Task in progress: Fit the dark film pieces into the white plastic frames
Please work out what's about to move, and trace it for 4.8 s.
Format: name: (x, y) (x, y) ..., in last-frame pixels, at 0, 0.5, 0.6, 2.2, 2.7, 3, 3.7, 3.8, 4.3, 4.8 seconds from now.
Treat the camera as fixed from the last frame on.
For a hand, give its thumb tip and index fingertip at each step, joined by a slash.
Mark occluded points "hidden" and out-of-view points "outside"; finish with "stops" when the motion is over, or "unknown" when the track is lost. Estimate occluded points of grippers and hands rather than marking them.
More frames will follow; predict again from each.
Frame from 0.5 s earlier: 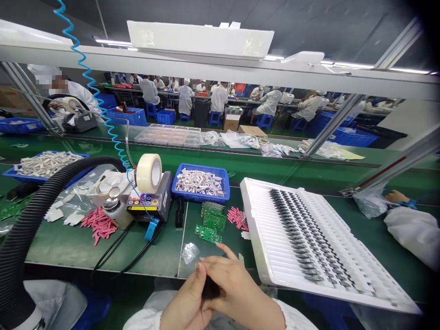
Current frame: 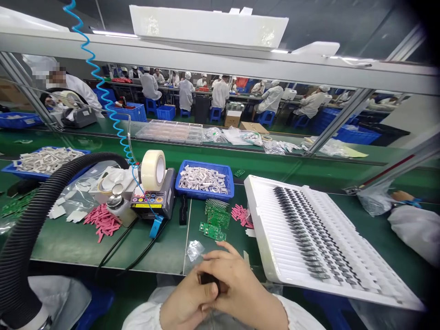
blue wrist strap with coiled cord: (156, 226) (156, 226) (156, 226) (156, 226) (156, 226) (156, 226) (156, 226) (156, 226) (179, 215) (229, 163)
stack of dark film pieces: (210, 282) (196, 295) (191, 278) hidden hidden hidden hidden hidden hidden hidden
stack of dark film pieces: hidden hidden hidden hidden hidden hidden (268, 312) (245, 282) (174, 194) (194, 155)
left hand: (220, 286)/(228, 272) (192, 315)/(214, 290) (183, 288)/(203, 265) unknown
right hand: (201, 306)/(194, 279) (196, 319)/(187, 290) (192, 288)/(190, 268) (333, 271)/(324, 267) (332, 280)/(333, 286) (329, 278)/(332, 284) (330, 274)/(331, 276) (327, 274)/(325, 274) (318, 271)/(315, 268) (318, 271)/(317, 270)

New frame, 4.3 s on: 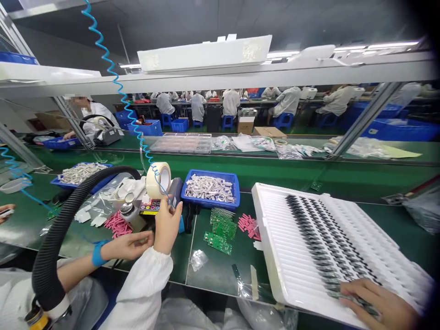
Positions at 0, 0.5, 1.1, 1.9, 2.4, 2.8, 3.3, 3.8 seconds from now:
blue wrist strap with coiled cord: (180, 223) (224, 171) (200, 189) stops
stack of dark film pieces: (173, 202) (191, 165) (259, 321) (251, 326) outside (256, 328) (254, 312) (242, 311)
left hand: (183, 205)/(179, 205) (199, 158)/(201, 161) (258, 285)/(272, 324) (267, 315)/(264, 325) (268, 302)/outside (267, 303)/(267, 329) (244, 274)/(271, 311) (239, 278)/(253, 291)
right hand: (340, 297)/(339, 293) (340, 296)/(340, 296) outside (347, 291)/(346, 295) outside/(259, 320) (349, 288)/(344, 286) (293, 310)/(300, 317) (241, 319)/(224, 284)

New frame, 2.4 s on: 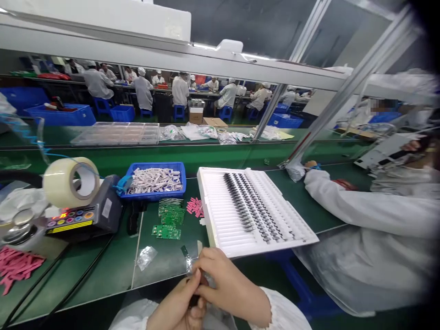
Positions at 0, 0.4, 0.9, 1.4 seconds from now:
stack of dark film pieces: (195, 297) (194, 291) (193, 279) (182, 284)
left hand: (203, 265)/(206, 289) (202, 266)/(203, 287) (185, 251)/(206, 270) (178, 256)/(192, 261)
right hand: (197, 292)/(196, 284) (257, 229)/(254, 229) (218, 263)/(223, 265) (182, 290)/(167, 268)

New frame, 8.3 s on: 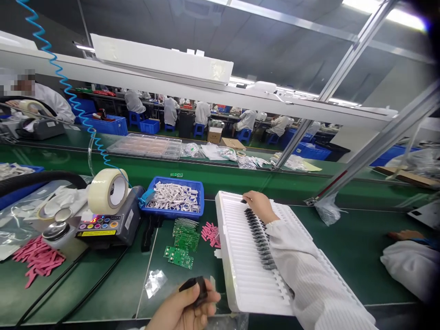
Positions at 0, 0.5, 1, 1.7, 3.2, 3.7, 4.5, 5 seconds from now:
stack of dark film pieces: (197, 289) (197, 291) (176, 299) (168, 325) (156, 233) stops
left hand: (202, 283)/(210, 286) (198, 287)/(209, 287) (182, 291)/(187, 285) (153, 311)/(183, 297) (147, 284)/(152, 286) (147, 277)/(151, 277) (169, 289)/(172, 289) (202, 261)/(215, 270)
right hand: (239, 196)/(239, 197) (193, 281)/(190, 288) outside/(160, 278) outside/(146, 310) (151, 243)/(157, 231) (152, 244)/(152, 217) (247, 207)/(247, 205) (207, 276)/(205, 279)

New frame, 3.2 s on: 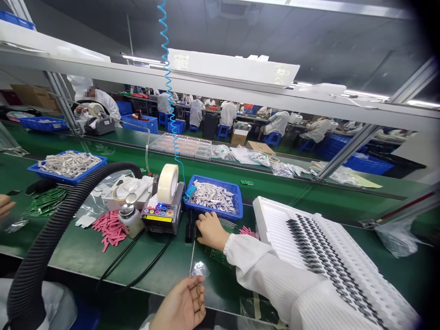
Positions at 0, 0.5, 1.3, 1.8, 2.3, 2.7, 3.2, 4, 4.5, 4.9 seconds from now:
stack of dark film pieces: hidden hidden hidden (271, 291) (255, 307) (249, 306) (264, 297) (258, 307) (263, 295) (261, 295)
left hand: (200, 275)/(203, 278) (199, 268)/(203, 270) (220, 285)/(222, 286) (264, 265)/(275, 277) (257, 273)/(271, 298) (255, 280)/(263, 298) (255, 265)/(271, 287) (265, 286)/(273, 299) (260, 267)/(275, 287) (258, 269)/(272, 289)
right hand: (195, 238)/(199, 227) (200, 239)/(198, 213) (293, 218)/(292, 216) (269, 281)/(265, 284) (295, 219)/(294, 218) (296, 215)/(295, 215) (260, 287)/(257, 291) (294, 224)/(293, 222) (290, 232)/(285, 238) (273, 245)/(263, 235)

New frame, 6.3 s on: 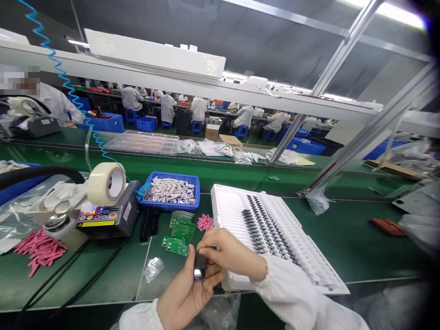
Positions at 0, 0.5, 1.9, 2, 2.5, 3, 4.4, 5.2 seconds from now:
stack of dark film pieces: (200, 266) (194, 277) (178, 272) (177, 279) (180, 283) (187, 291) (196, 292) (208, 302)
left hand: (196, 244)/(212, 257) (195, 254)/(201, 266) (173, 251)/(189, 261) (173, 253)/(190, 261) (177, 257)/(191, 259) (186, 278)/(196, 271) (195, 282)/(210, 285) (209, 292)/(219, 301)
right hand: (199, 248)/(196, 257) (242, 203)/(243, 204) (173, 290)/(173, 252) (170, 299)/(171, 257) (185, 286)/(169, 273) (175, 300)/(174, 280) (263, 251)/(260, 251) (222, 285)/(218, 262)

